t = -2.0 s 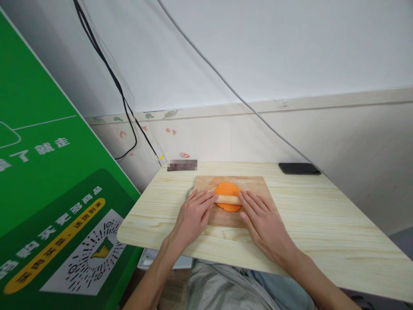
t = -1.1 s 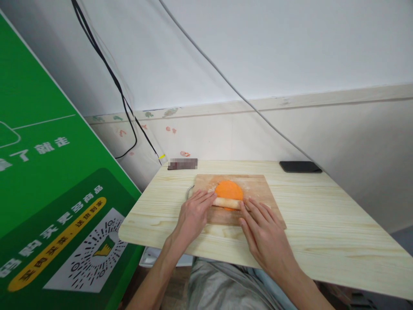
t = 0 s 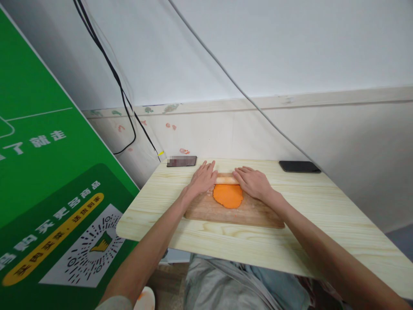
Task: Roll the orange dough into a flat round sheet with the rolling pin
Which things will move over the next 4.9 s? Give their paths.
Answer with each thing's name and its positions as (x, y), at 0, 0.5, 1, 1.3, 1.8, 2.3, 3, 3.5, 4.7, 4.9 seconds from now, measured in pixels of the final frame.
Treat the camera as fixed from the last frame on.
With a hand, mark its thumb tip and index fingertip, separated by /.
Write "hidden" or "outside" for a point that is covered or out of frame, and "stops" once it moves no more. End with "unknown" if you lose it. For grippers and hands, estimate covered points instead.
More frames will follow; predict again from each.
wooden rolling pin: (226, 181) (226, 192) (223, 197) (223, 197) (227, 192) (227, 186) (229, 193) (228, 189) (229, 195) (229, 198)
left hand: (215, 172)/(216, 166) (215, 181)/(217, 175) (216, 181)/(216, 176) (216, 180)/(217, 176) (217, 179)/(218, 179) (216, 178)/(217, 177) (213, 179)/(217, 182) (215, 178)/(218, 180) (214, 190)/(219, 183) (213, 195)/(218, 186)
right hand: (235, 174)/(235, 174) (236, 205)/(236, 185) (225, 228)/(230, 199) (227, 226)/(230, 198) (236, 200)/(238, 183) (237, 175)/(237, 169) (237, 204)/(245, 182) (241, 189)/(241, 175) (240, 202)/(241, 179) (240, 209)/(241, 184)

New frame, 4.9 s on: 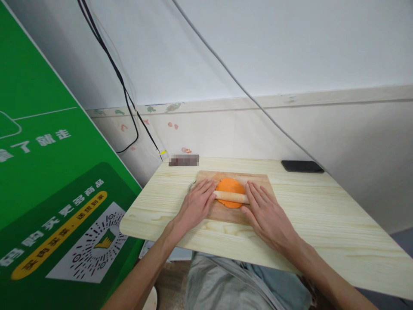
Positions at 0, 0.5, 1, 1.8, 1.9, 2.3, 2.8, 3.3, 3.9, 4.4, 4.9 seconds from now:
wooden rolling pin: (230, 197) (230, 201) (230, 188) (230, 185) (230, 187) (231, 190) (230, 199) (230, 199) (230, 204) (230, 198) (230, 200)
left hand: (214, 194)/(220, 184) (213, 199)/(219, 189) (217, 182)/(218, 176) (218, 171)/(217, 162) (218, 171)/(215, 161) (221, 177)/(219, 166) (219, 190)/(220, 180) (219, 189)/(219, 180) (218, 196)/(220, 184) (220, 189)/(220, 179) (221, 190)/(220, 179)
right hand: (242, 208)/(243, 183) (244, 216)/(244, 192) (242, 185)/(240, 177) (240, 176)/(236, 169) (240, 177)/(238, 168) (242, 180)/(241, 171) (243, 195)/(243, 181) (243, 194)/(244, 182) (241, 203)/(245, 185) (241, 195)/(245, 183) (240, 195)/(244, 182)

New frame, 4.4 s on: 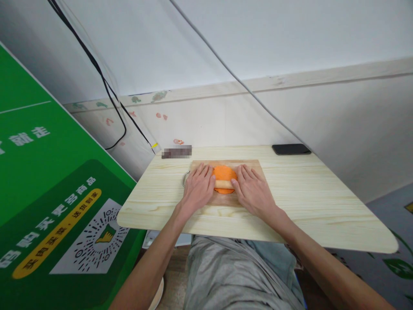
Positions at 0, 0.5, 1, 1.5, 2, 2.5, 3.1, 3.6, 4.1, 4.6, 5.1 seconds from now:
wooden rolling pin: (223, 184) (224, 186) (225, 191) (224, 182) (223, 176) (231, 157) (230, 159) stops
left hand: (213, 176)/(213, 167) (214, 177)/(214, 167) (214, 187)/(212, 172) (215, 169)/(213, 163) (194, 149)/(201, 152) (218, 167)/(221, 160) (216, 168)/(223, 161) (215, 167)/(222, 162) (210, 163)/(213, 158) (212, 166)/(215, 166) (214, 167)/(215, 159)
right hand: (233, 180)/(237, 169) (233, 180)/(237, 168) (234, 190)/(237, 171) (233, 181)/(228, 167) (243, 177)/(237, 175) (249, 166)/(243, 163) stops

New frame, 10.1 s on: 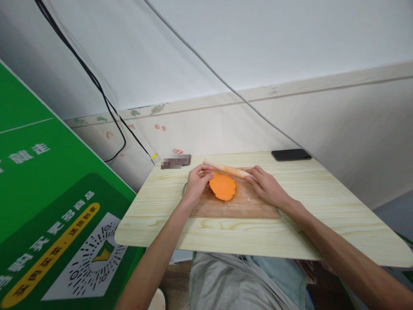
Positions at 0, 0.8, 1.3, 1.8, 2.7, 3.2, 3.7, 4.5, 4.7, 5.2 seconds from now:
wooden rolling pin: (229, 171) (231, 165) (232, 162) (232, 163) (231, 164) (230, 164) (229, 176) (228, 185) (227, 184) (226, 182)
orange dough: (222, 186) (216, 181) (226, 192) (227, 189) (226, 186) (225, 188) (225, 191) stops
left hand: (214, 174)/(212, 170) (213, 177)/(209, 163) (226, 186)/(226, 173) (228, 188)/(225, 174) (220, 178)/(219, 174) (218, 178)/(221, 176) (207, 170)/(210, 169) (208, 177)/(214, 171) (210, 172)/(211, 169) (209, 167)/(213, 174)
right hand: (247, 176)/(240, 172) (249, 174)/(244, 172) (250, 172)/(246, 170) (249, 172)/(245, 170) (249, 173)/(245, 171) (248, 174)/(244, 171) (248, 173)/(244, 177) (244, 176)/(236, 172) (242, 180)/(236, 177) (239, 186)/(235, 182)

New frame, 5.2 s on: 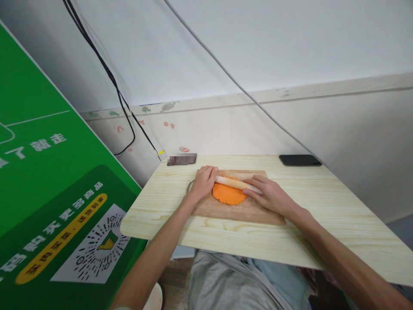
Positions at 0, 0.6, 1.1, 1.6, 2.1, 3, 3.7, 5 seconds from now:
wooden rolling pin: (232, 183) (229, 183) (231, 187) (232, 195) (232, 202) (231, 186) (231, 177) (230, 193)
left hand: (215, 167)/(219, 174) (210, 175)/(217, 176) (213, 177)/(220, 173) (217, 185)/(220, 178) (218, 199)/(218, 184) (217, 174)/(216, 166) (216, 160)/(217, 153) (221, 189)/(224, 179)
right hand: (245, 188)/(240, 183) (242, 186)/(240, 183) (247, 178)/(239, 170) (247, 187)/(248, 175) (247, 201)/(250, 185) (244, 176)/(244, 166) (243, 160)/(244, 162) (240, 186)/(238, 174)

